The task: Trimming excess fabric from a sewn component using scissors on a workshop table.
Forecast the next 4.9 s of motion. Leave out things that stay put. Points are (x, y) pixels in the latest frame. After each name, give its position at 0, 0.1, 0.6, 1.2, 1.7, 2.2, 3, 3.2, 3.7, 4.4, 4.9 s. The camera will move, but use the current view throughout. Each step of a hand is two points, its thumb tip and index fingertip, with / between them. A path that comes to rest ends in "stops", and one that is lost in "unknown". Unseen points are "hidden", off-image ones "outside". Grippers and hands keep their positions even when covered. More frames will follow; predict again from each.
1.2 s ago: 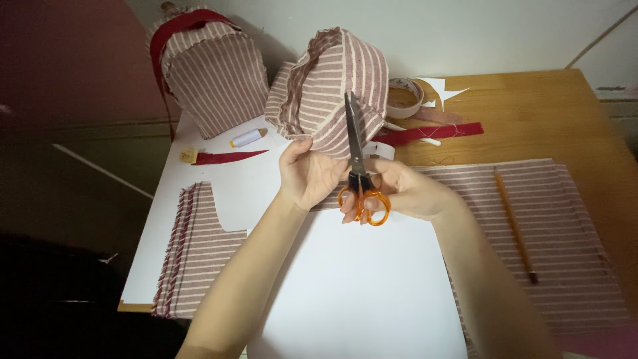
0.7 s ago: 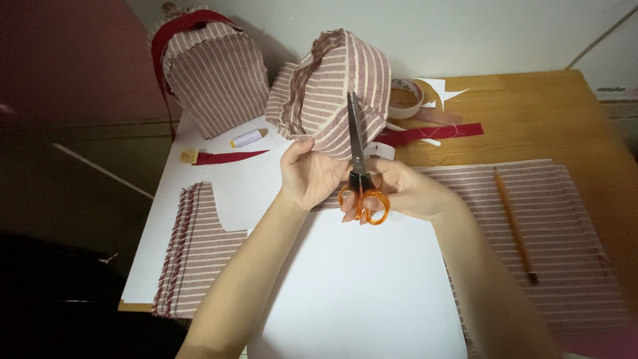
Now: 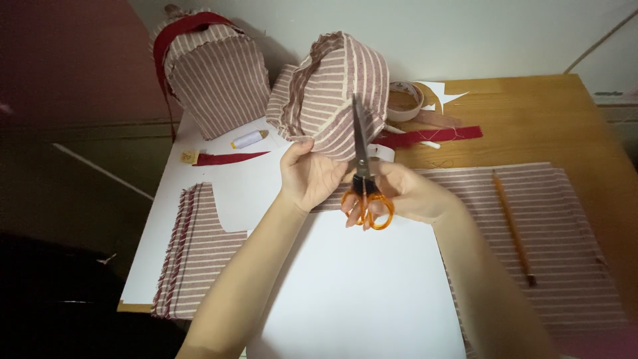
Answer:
orange-handled scissors: (364, 172) (370, 168) (400, 138) (456, 117) (442, 117) (467, 119) (443, 126) (440, 127) (444, 126) (387, 142) (374, 148)
round striped sewn fabric pouch: (335, 96) (334, 95) (323, 96) (341, 115) (370, 149) (384, 136) (350, 105) (357, 106) (351, 119) (307, 111) (302, 110)
left hand: (311, 142)/(338, 133) (311, 141)/(336, 132) (325, 143)/(335, 129) (339, 136)/(328, 123) (350, 145)/(335, 116) (351, 150)/(342, 119) (326, 134)/(307, 112) (332, 134)/(310, 111) (330, 127)/(307, 106) (292, 115)/(294, 114) (290, 114)/(295, 111)
right hand: (367, 211)/(346, 182) (374, 209)/(351, 179) (418, 174)/(374, 147) (408, 127)/(438, 114) (389, 146)/(420, 122) (410, 131)/(447, 115) (387, 148)/(421, 118) (387, 144)/(421, 120) (390, 148)/(424, 123) (369, 166)/(385, 132) (384, 163)/(381, 143)

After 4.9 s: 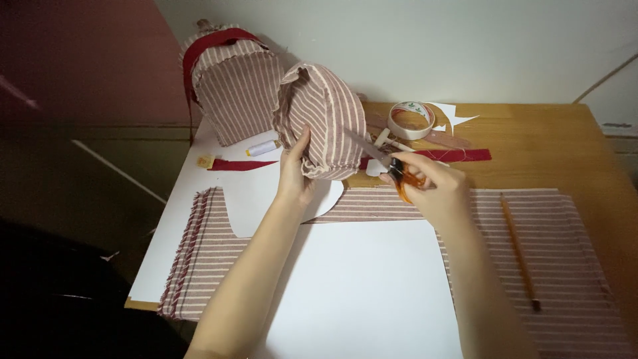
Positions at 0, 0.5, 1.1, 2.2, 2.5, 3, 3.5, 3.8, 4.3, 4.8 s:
orange-handled scissors: (388, 163) (403, 159) (383, 158) (416, 156) (406, 162) (428, 157) (437, 150) (449, 151) (436, 153) (429, 153)
round striped sewn fabric pouch: (320, 122) (311, 119) (306, 118) (312, 118) (330, 129) (351, 137) (358, 136) (353, 135) stops
left hand: (308, 126)/(312, 123) (298, 123)/(301, 121) (293, 122)/(306, 121) (293, 125)/(281, 124) (334, 132)/(301, 131) (355, 150)/(306, 133) (380, 173)/(322, 136) (368, 164)/(311, 132) (365, 161)/(305, 129) (372, 170)/(314, 134)
right hand: (396, 177)/(395, 157) (416, 190)/(412, 151) (394, 191)/(392, 147) (380, 187)/(408, 149) (379, 165)/(409, 155) (398, 158)/(426, 146) (410, 157)/(434, 143) (413, 155)/(444, 144) (398, 155)/(432, 145) (405, 159)/(430, 146)

